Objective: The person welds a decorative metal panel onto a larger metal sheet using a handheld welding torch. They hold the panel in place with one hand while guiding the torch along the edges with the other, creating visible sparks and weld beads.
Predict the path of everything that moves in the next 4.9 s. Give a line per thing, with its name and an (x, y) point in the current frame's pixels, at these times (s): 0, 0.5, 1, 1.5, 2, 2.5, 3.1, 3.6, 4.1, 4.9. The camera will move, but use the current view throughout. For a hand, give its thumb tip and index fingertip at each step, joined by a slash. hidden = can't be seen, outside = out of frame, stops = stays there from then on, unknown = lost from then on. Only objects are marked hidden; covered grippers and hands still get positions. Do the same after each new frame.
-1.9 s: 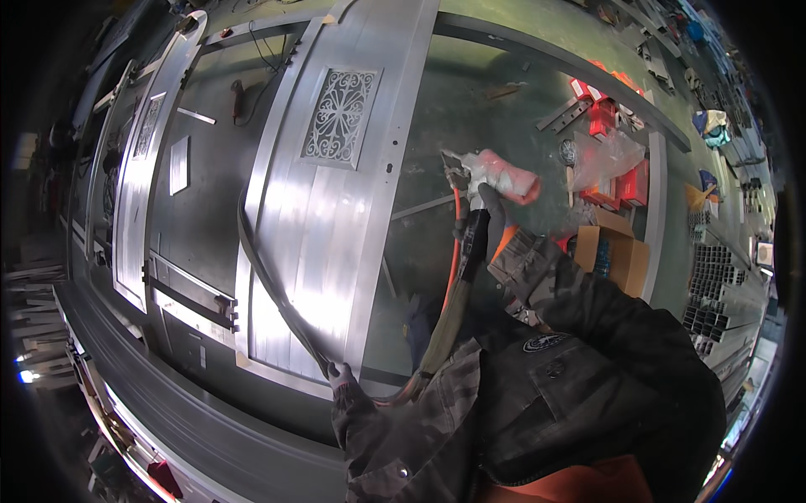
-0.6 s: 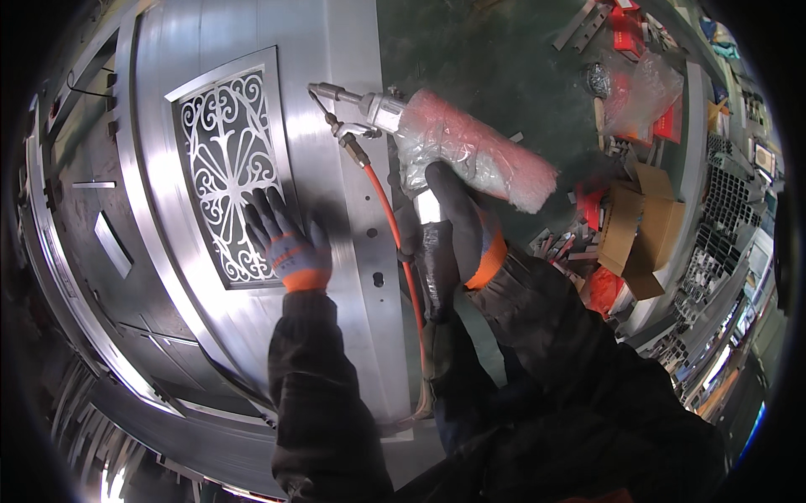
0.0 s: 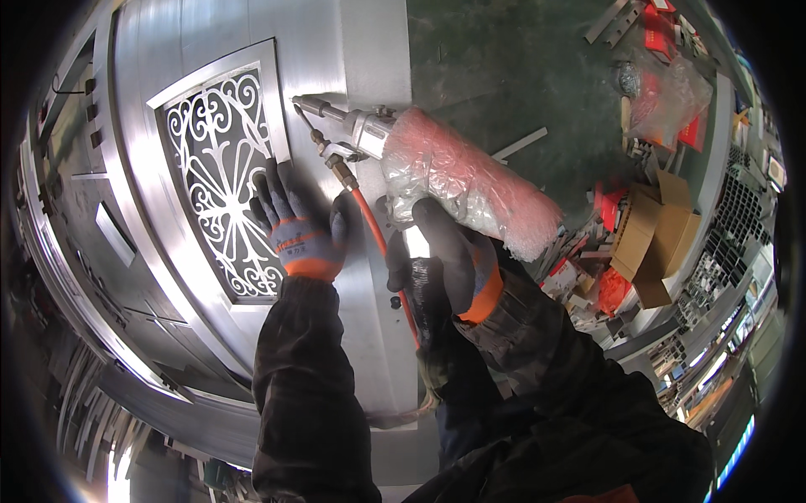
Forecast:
handheld welding torch wrapped in pink bubble wrap: (431, 170) (423, 182) (445, 195) (429, 180) (420, 184) (407, 193) (413, 194) (424, 182) (414, 178) (412, 184)
left hand: (340, 206)/(284, 163) (347, 204)/(290, 163) (326, 197)/(277, 168) (261, 175)/(224, 179) (263, 177)/(227, 182) (263, 177)/(224, 189) (264, 174)/(223, 186) stops
right hand: (418, 205)/(390, 221) (405, 241)/(383, 225) (429, 240)/(397, 246) (415, 225)/(386, 239) (405, 232)/(383, 247) (382, 267)/(365, 264) (390, 247)/(376, 255) (408, 238)/(383, 226) (399, 242)/(376, 235) (396, 244)/(380, 247)

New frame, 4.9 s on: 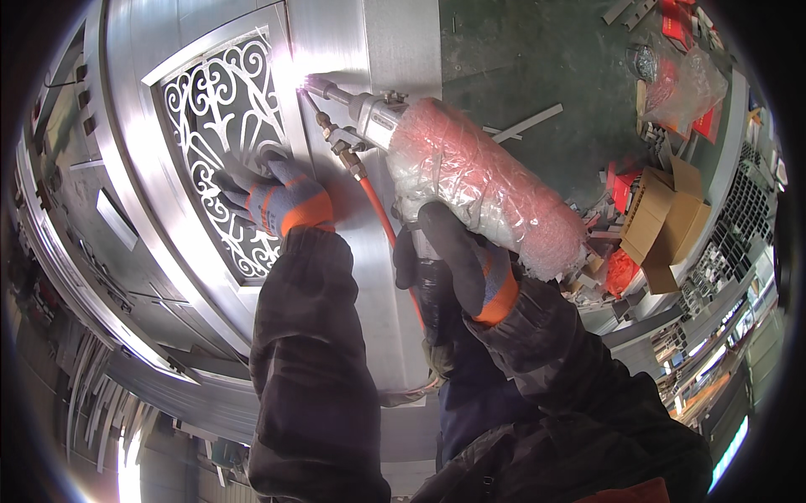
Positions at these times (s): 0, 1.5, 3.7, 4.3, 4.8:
handheld welding torch wrapped in pink bubble wrap: (437, 161) (301, 290) (180, 215) (177, 221) (178, 228)
silver metal door panel with decorative grille: (244, 210) (305, 202) (297, 201) (291, 206) (286, 208)
left hand: (270, 153)/(225, 160) (181, 269)/(192, 265) (198, 277)/(209, 276) stops
right hand: (421, 226)/(403, 228) (321, 345)/(309, 289) (198, 246)/(194, 261) (192, 255)/(190, 257) (194, 263)/(191, 258)

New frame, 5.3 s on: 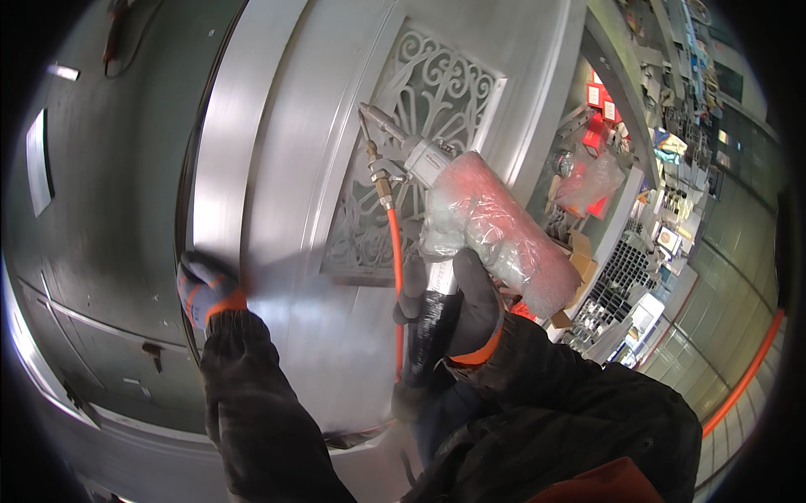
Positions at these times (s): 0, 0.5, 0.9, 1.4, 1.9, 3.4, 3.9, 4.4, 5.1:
handheld welding torch wrapped in pink bubble wrap: (463, 214) (431, 275) (418, 297) (423, 299) (419, 290) (443, 301) (543, 316) (528, 305) (500, 308)
silver metal door panel with decorative grille: (375, 207) (388, 190) (392, 188) (397, 185) (397, 180) (399, 183) (365, 185) (324, 188) (324, 188)
right hand: (470, 250)/(418, 264) (431, 317)/(393, 344) (415, 338)/(378, 319) (416, 341)/(377, 319) (413, 334)/(375, 310) (450, 335)/(392, 350) (547, 342)/(499, 354) (535, 322)/(500, 341) (508, 326)/(469, 328)

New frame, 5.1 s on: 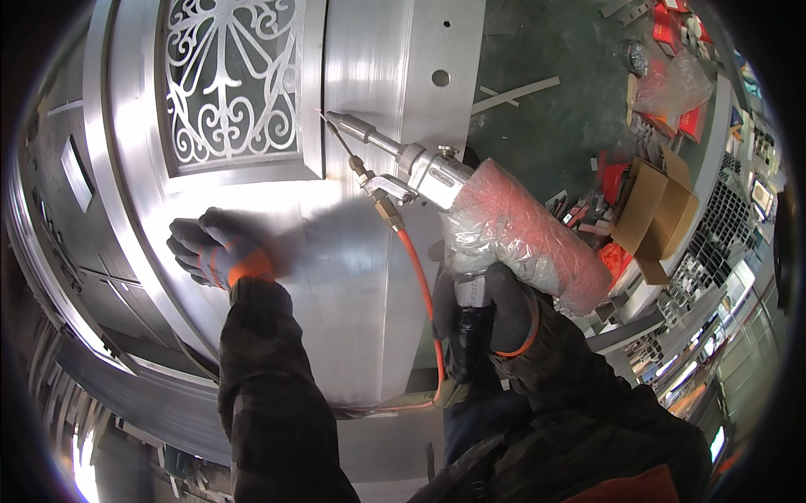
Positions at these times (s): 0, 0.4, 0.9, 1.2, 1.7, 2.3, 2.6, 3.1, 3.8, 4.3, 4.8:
handheld welding torch wrapped in pink bubble wrap: (489, 220) (481, 219) (485, 223) (495, 214) (486, 213) (478, 231) (479, 236) (475, 250) (513, 254) (489, 213) (485, 204)
right hand: (499, 261)/(432, 263) (484, 262)/(427, 251) (489, 266)/(432, 248) (495, 254)/(441, 252) (500, 258)/(438, 256) (493, 278)/(435, 272) (492, 281)/(437, 277) (490, 295)/(434, 290) (518, 298)/(453, 275) (493, 258)/(449, 298) (488, 253)/(439, 256)

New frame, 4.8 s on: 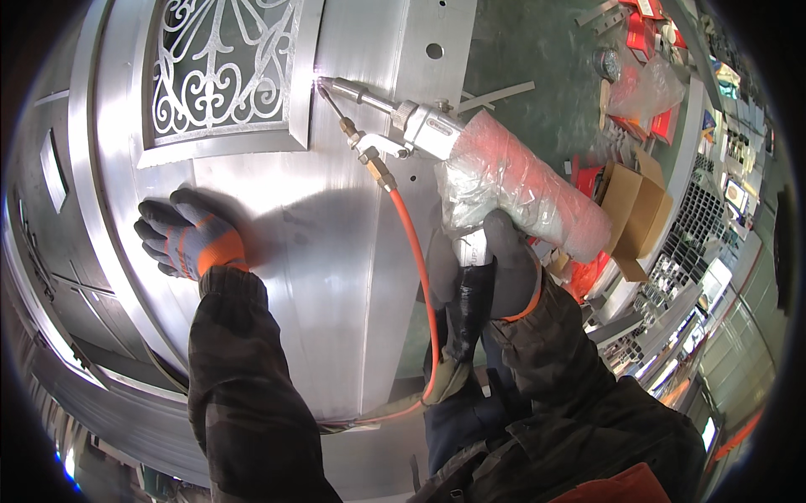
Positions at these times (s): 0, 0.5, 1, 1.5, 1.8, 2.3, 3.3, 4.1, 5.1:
handheld welding torch wrapped in pink bubble wrap: (485, 171) (480, 177) (479, 195) (474, 216) (468, 229) (503, 180) (499, 89) (494, 114) (481, 179)
right hand: (491, 220)/(435, 229) (493, 224)/(437, 244) (496, 240)/(446, 293) (487, 262)/(434, 286) (491, 273)/(436, 304) (503, 244)/(451, 229) (507, 127)/(455, 200) (506, 155)/(451, 238) (491, 225)/(429, 241)

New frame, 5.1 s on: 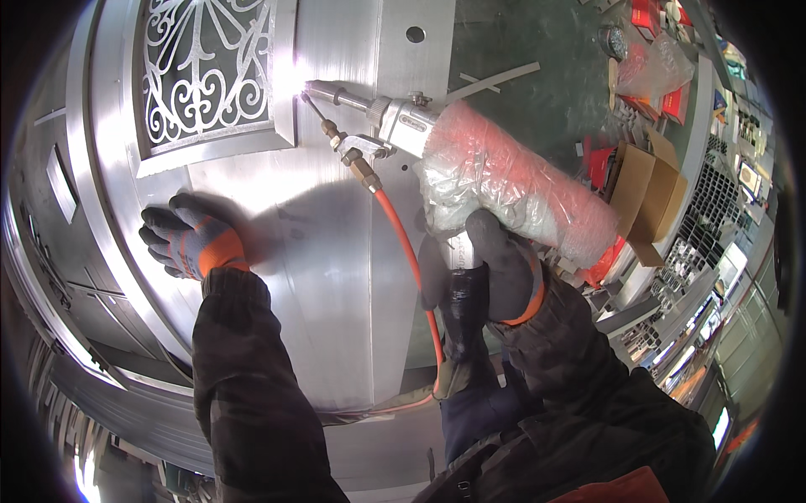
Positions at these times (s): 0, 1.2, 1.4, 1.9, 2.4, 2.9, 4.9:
handheld welding torch wrapped in pink bubble wrap: (469, 166) (495, 213) (482, 186) (471, 153) (456, 154) (458, 159) (473, 186)
right hand: (479, 215)/(420, 233) (501, 264)/(442, 290) (483, 245)/(436, 250) (469, 206)/(427, 265) (450, 209)/(408, 254) (461, 207)/(410, 249) (467, 242)/(431, 299)

